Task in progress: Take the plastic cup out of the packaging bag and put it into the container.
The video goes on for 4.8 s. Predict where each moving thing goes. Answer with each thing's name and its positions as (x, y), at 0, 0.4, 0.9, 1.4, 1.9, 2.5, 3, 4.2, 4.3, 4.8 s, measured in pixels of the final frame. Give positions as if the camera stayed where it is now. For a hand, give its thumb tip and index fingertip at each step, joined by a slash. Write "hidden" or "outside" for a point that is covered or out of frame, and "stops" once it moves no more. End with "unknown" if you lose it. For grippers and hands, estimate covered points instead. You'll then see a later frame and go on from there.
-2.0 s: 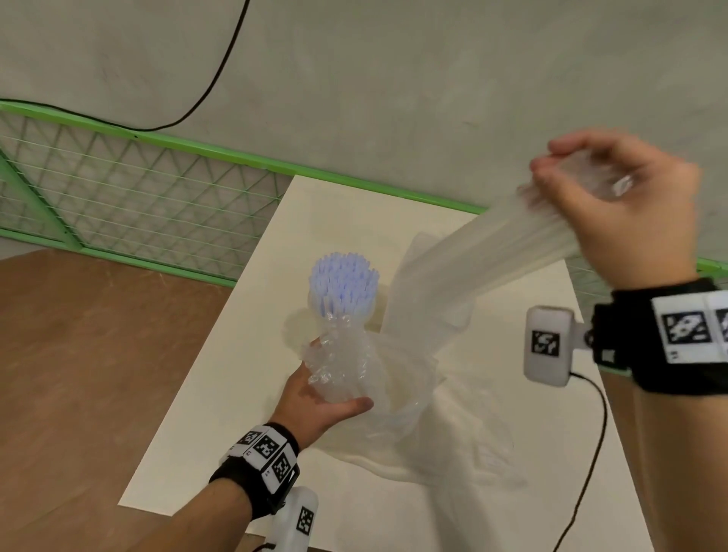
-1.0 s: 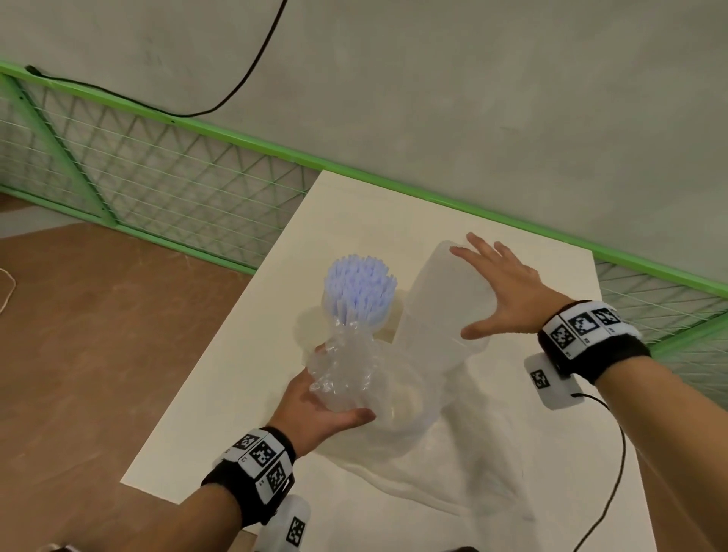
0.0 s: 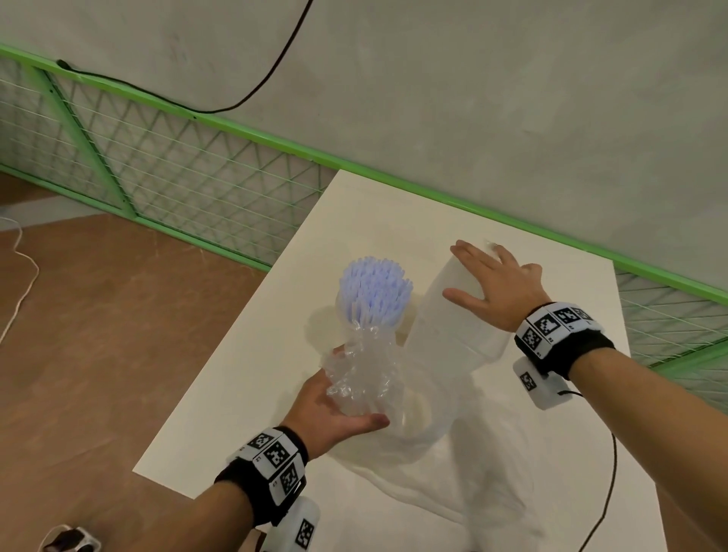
handful of clear straws: hidden hidden hidden (411, 395) (413, 401) (426, 374) (416, 354) (547, 262) (518, 273) hidden
left hand: (386, 420)/(360, 353) (387, 419)/(363, 352) (392, 419)/(364, 357) (392, 428)/(375, 362) (389, 424)/(369, 360) (389, 424)/(367, 359) (388, 422)/(366, 357) (384, 420)/(361, 358) stops
right hand: (447, 287)/(455, 247) (463, 273)/(460, 245) (414, 408)/(410, 337) (392, 393)/(399, 362) (390, 391)/(393, 360) (416, 367)/(413, 349) (401, 350)/(396, 328) (603, 183)/(620, 164) (546, 206)/(554, 197) (457, 295)/(449, 258)

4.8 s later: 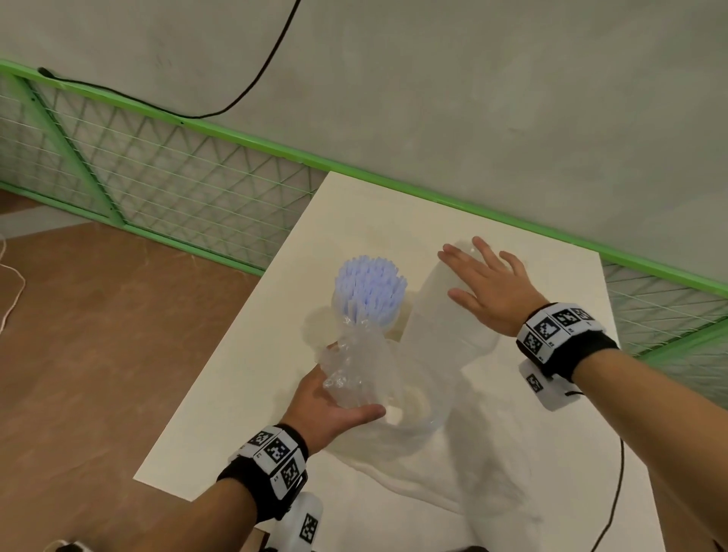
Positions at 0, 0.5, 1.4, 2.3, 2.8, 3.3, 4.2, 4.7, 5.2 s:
bundle of clear straws: (358, 369) (358, 373) (356, 383) (353, 381) (352, 377) (355, 377) stops
handful of clear straws: hidden hidden (396, 358) (407, 354) (435, 349) (542, 259) hidden hidden hidden
right hand: (451, 290)/(441, 254) (443, 275)/(440, 245) (380, 365)/(376, 344) (386, 353)/(387, 346) (411, 345)/(415, 331) (582, 191)/(603, 169) (448, 297)/(459, 254) (449, 287)/(457, 247) (369, 410)/(372, 347)

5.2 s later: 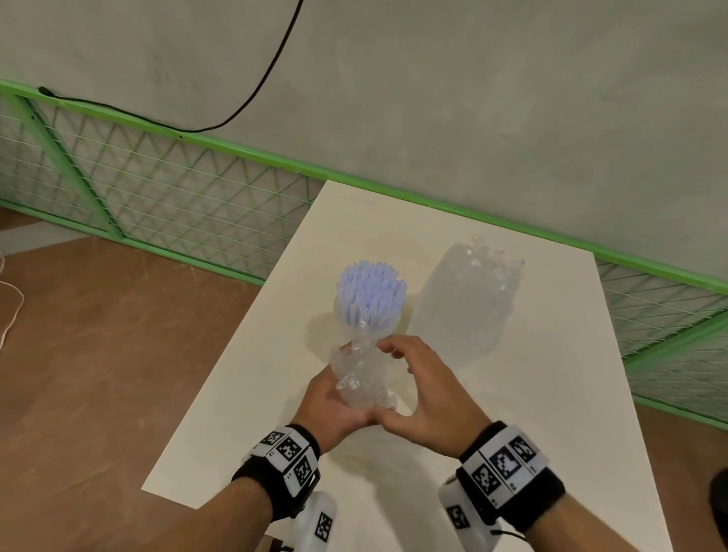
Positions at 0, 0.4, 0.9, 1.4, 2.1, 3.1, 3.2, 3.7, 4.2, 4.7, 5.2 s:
handful of clear straws: hidden (395, 377) (415, 371) (434, 367) (412, 381) (428, 367) (445, 357) (512, 268) hidden hidden hidden
left hand: (389, 415)/(372, 352) (393, 418)/(378, 358) (382, 406)/(368, 360) (379, 404)/(367, 361) (385, 408)/(371, 362) (383, 405)/(373, 365) (382, 404)/(369, 364) (381, 404)/(367, 362) (379, 403)/(365, 361) (381, 400)/(365, 358) (383, 398)/(366, 356)
right hand: (375, 411)/(376, 349) (384, 390)/(384, 365) (407, 359)/(396, 351) (412, 357)/(410, 354) (392, 375)/(382, 358) (410, 360)/(412, 346) (427, 342)/(433, 326) (537, 209)/(554, 195) (449, 292)/(441, 262) (439, 300)/(441, 257) (445, 277)/(438, 269)

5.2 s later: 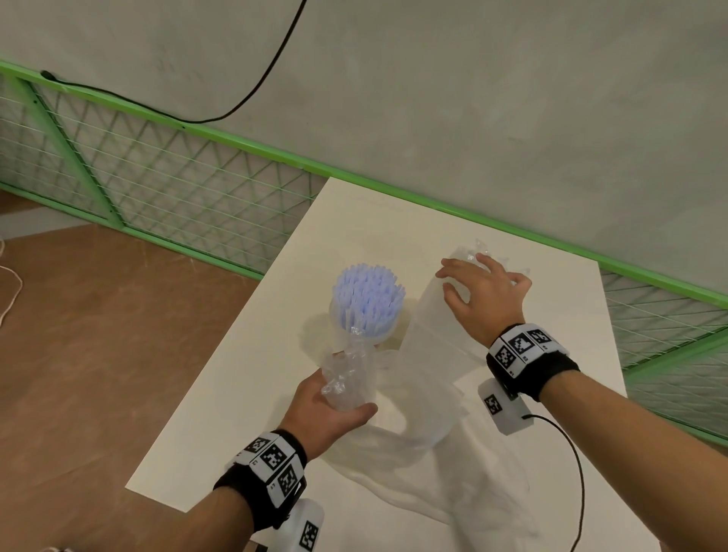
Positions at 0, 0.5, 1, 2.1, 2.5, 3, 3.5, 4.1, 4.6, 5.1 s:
handful of clear straws: hidden hidden (395, 384) (398, 394) (424, 401) (523, 330) (517, 294) hidden hidden hidden
left hand: (374, 407)/(359, 363) (376, 415)/(367, 364) (375, 407)/(373, 382) (378, 403)/(375, 388) (376, 395)/(379, 385) (380, 392)/(380, 383) (379, 392)/(381, 383) (378, 389)/(380, 381) (379, 388)/(378, 380) (380, 392)/(377, 386)
right hand: (445, 284)/(437, 276) (410, 336)/(394, 288) (375, 388)/(371, 375) (382, 387)/(381, 376) (400, 392)/(405, 386) (555, 276)/(575, 261) (529, 236)/(534, 225) (451, 325)/(450, 283) (449, 297)/(440, 282) (450, 291)/(442, 281)

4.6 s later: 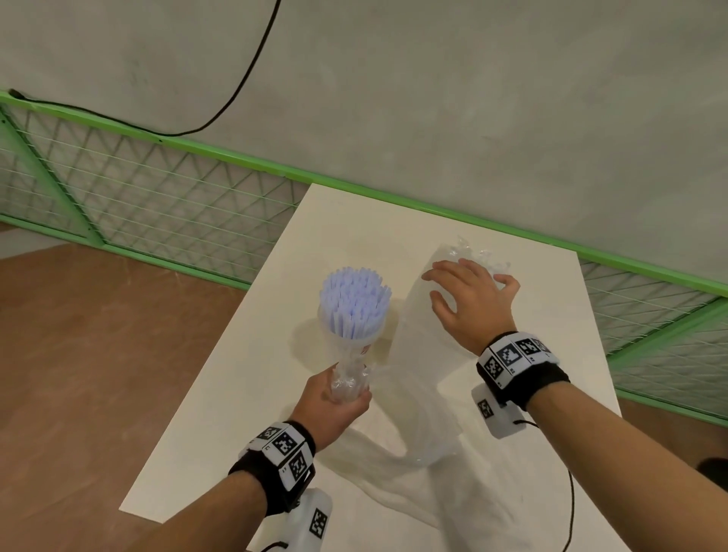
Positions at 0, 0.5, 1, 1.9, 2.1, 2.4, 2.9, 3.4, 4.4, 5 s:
bundle of clear straws: (349, 380) (351, 380) (354, 387) (528, 255) (499, 271) (526, 282) (482, 300) hidden hidden hidden
left hand: (371, 388)/(370, 380) (373, 392)/(369, 386) (386, 386)/(367, 367) (395, 358)/(407, 325) (417, 348)/(427, 316) (423, 346)/(433, 328) (450, 322)/(445, 290) (467, 306)/(486, 254) (432, 348)/(453, 303) (444, 347)/(445, 293)
right hand: (434, 294)/(425, 280) (435, 288)/(427, 279) (318, 402)/(319, 372) (562, 155)/(578, 168) (534, 167)/(546, 179) (557, 170)/(569, 185) (462, 237)/(480, 247) (477, 285)/(462, 269) (459, 327)/(449, 319) (455, 299)/(447, 284)

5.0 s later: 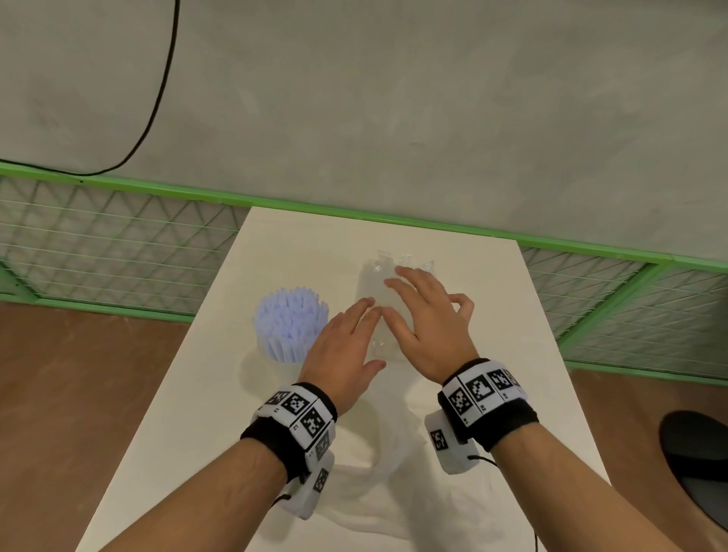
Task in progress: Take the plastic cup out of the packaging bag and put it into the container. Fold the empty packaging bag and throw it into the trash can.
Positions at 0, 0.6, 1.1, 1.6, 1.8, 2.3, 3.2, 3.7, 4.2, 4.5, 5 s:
clear plastic packaging bag: (384, 469) (384, 469) (384, 469) (384, 469) (384, 469) (384, 469) (384, 469) (384, 469) (330, 463) (321, 425) (356, 440)
left hand: (386, 356)/(380, 301) (391, 361)/(378, 269) (385, 284)/(384, 267) (407, 313)/(404, 286) (405, 310)/(397, 305) (393, 292)/(394, 262) (383, 293)/(384, 264) (318, 346)/(333, 339) (260, 422)/(288, 415) (264, 410)/(304, 376) (377, 468)/(384, 407)
right hand: (387, 306)/(380, 291) (398, 303)/(385, 290) (416, 283)/(422, 261) (415, 282)/(429, 270) (411, 284)/(411, 267) (402, 313)/(404, 277) (393, 300)/(402, 264) (465, 327)/(456, 308) (415, 440)/(413, 438) (386, 411)/(381, 412) (416, 384)/(412, 386)

